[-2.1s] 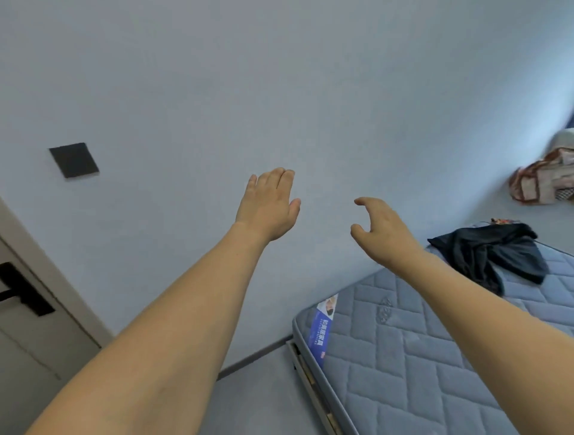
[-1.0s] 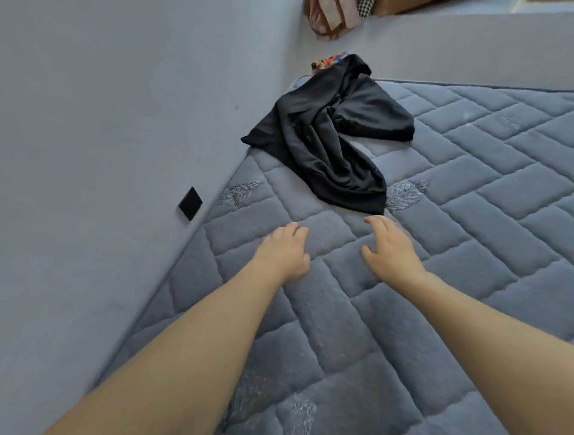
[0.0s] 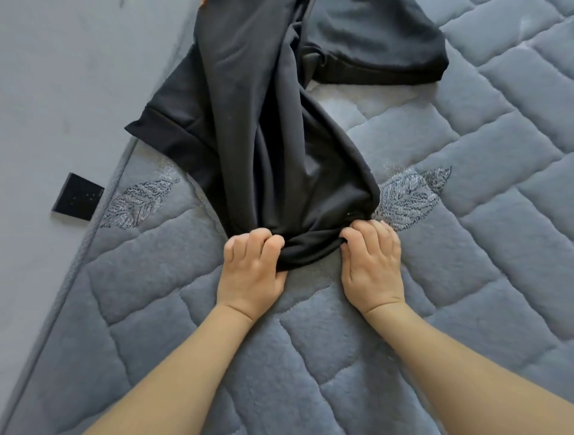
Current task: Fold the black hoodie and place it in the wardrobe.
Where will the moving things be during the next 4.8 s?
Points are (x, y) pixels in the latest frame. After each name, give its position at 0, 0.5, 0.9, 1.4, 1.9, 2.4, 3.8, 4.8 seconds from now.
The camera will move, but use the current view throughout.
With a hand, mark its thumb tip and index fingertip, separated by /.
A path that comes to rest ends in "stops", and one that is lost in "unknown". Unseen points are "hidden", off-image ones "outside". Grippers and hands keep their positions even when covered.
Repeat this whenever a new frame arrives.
black sweatshirt with colorful patterned sleeve: (274, 121) (293, 191) outside hidden outside outside outside outside
left hand: (279, 261)/(276, 242) (273, 257)/(277, 237) outside outside outside outside outside (447, 350)/(404, 309)
right hand: (349, 241)/(347, 232) (353, 290)/(361, 291) outside outside outside outside outside outside

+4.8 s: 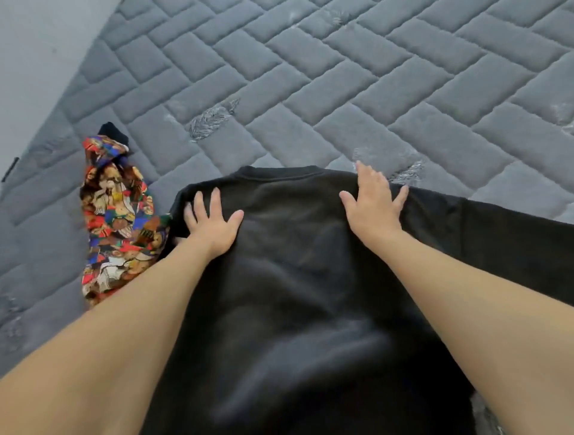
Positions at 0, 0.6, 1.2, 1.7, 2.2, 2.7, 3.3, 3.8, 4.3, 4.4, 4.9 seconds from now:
black sweatshirt with colorful patterned sleeve: (300, 318) (325, 273) (310, 263) (297, 243) (243, 227) (225, 244) (253, 248) (282, 325) (317, 339) (314, 345) (348, 370)
left hand: (238, 208)/(213, 189) (275, 147)/(259, 132) (253, 217)/(248, 183) (191, 217)/(217, 205) (28, 153)/(38, 146) outside/(1, 184) (148, 253)/(125, 227) (155, 270)/(139, 235) outside outside outside/(573, 371)
right hand: (345, 192)/(361, 163) (399, 147)/(435, 121) (347, 196)/(361, 170) (221, 200)/(237, 180) (213, 208)/(230, 189) (212, 207)/(229, 186) (209, 207)/(226, 184) (387, 294)/(406, 272) outside/(556, 363) outside/(571, 350) outside

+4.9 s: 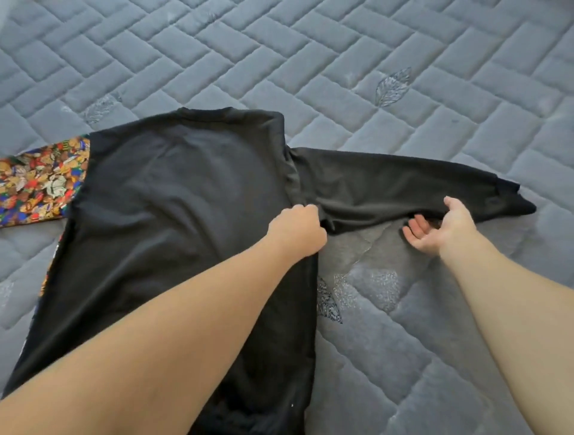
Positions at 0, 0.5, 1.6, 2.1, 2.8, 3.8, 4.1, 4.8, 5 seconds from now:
black sweatshirt with colorful patterned sleeve: (179, 247) (206, 208) (205, 224) (197, 197) (202, 209) (193, 220) (187, 216) (188, 214) (201, 216)
left hand: (315, 226)/(310, 224) (337, 153)/(337, 148) (174, 186)/(161, 166) (183, 114)/(184, 110) (173, 148)/(174, 138) (186, 152)/(179, 137) (190, 151)/(180, 137) (172, 158)/(175, 140) (172, 163)/(174, 137)
right hand: (440, 193)/(424, 209) (448, 216)/(443, 207) (223, 145)/(241, 126) (246, 129)/(250, 121) (244, 129)/(243, 124) (229, 161)/(245, 140) (232, 164)/(247, 144) (222, 171)/(241, 141) (249, 144)/(245, 126)

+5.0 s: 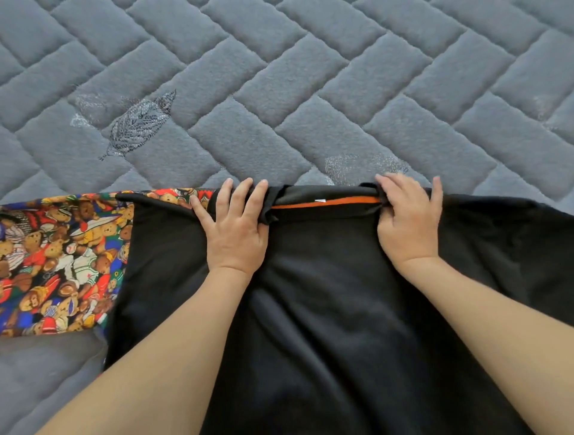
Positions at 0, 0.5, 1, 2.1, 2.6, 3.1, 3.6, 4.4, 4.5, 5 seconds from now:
black sweatshirt with colorful patterned sleeve: (318, 327) (332, 332) (330, 337) (344, 341) (349, 339) (337, 337) (306, 340) (246, 339) (266, 340) (257, 349)
left hand: (258, 224)/(262, 184) (296, 226)/(263, 189) (264, 235)/(259, 197) (383, 233)/(303, 183) (385, 233)/(304, 182) (360, 238)/(303, 179) (275, 261)/(241, 212) (17, 269)/(14, 272) unknown
right hand: (390, 208)/(380, 177) (392, 200)/(373, 173) (392, 225)/(398, 193) (467, 210)/(467, 202) (489, 193)/(511, 190) (401, 205)/(420, 180) (318, 195)/(320, 169) (245, 204)/(257, 174) stops

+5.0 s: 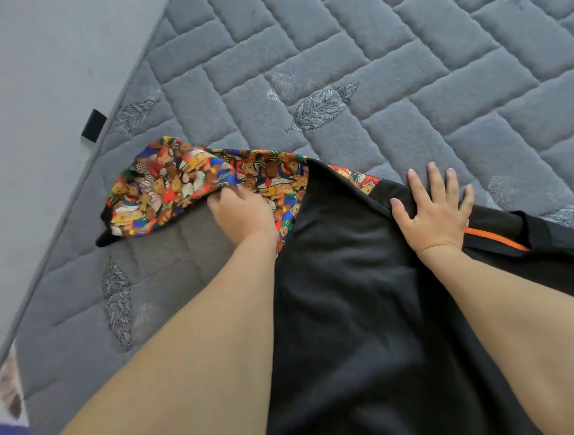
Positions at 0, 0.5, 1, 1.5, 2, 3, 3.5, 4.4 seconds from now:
black sweatshirt with colorful patterned sleeve: (399, 323) (404, 325) (392, 313) (388, 300) (439, 341) (467, 349) (477, 345) (506, 393)
left hand: (231, 189)/(231, 187) (337, 287)/(328, 241) (345, 285)/(332, 238) (341, 288)/(333, 238) (337, 281)/(331, 227) (473, 225)/(451, 187) (488, 245)/(449, 195) (532, 270)/(516, 234)
right hand: (397, 200)/(414, 174) (398, 199)/(414, 174) (307, 150)/(296, 125) (272, 148)/(259, 151) (491, 174)/(481, 159) (543, 239)/(565, 208) (509, 249)/(530, 219) outside

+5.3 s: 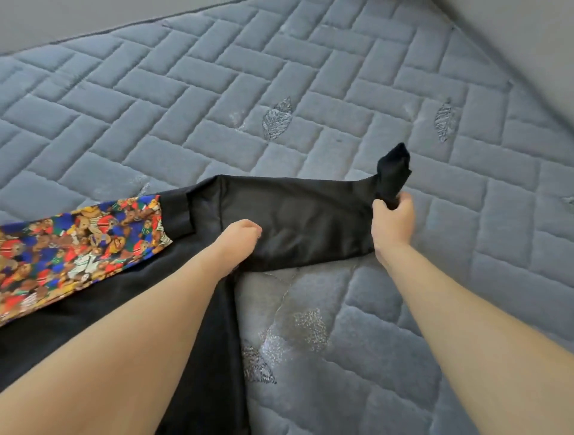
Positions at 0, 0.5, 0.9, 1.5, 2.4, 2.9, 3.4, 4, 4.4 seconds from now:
black sweatshirt with colorful patterned sleeve: (157, 300) (111, 342) (45, 354) (87, 323) (77, 384) (60, 427) (6, 423) (42, 319) (103, 297)
left hand: (255, 235)/(264, 235) (95, 244)/(96, 247) outside (32, 289)/outside (3, 424)/outside outside outside outside (19, 240)/(18, 230)
right hand: (379, 201)/(383, 195) (130, 278)/(122, 262) (76, 259)/(90, 223) (112, 263)/(128, 234) (88, 401)/(104, 355) outside outside (123, 236)/(133, 235) (97, 231)/(110, 214)

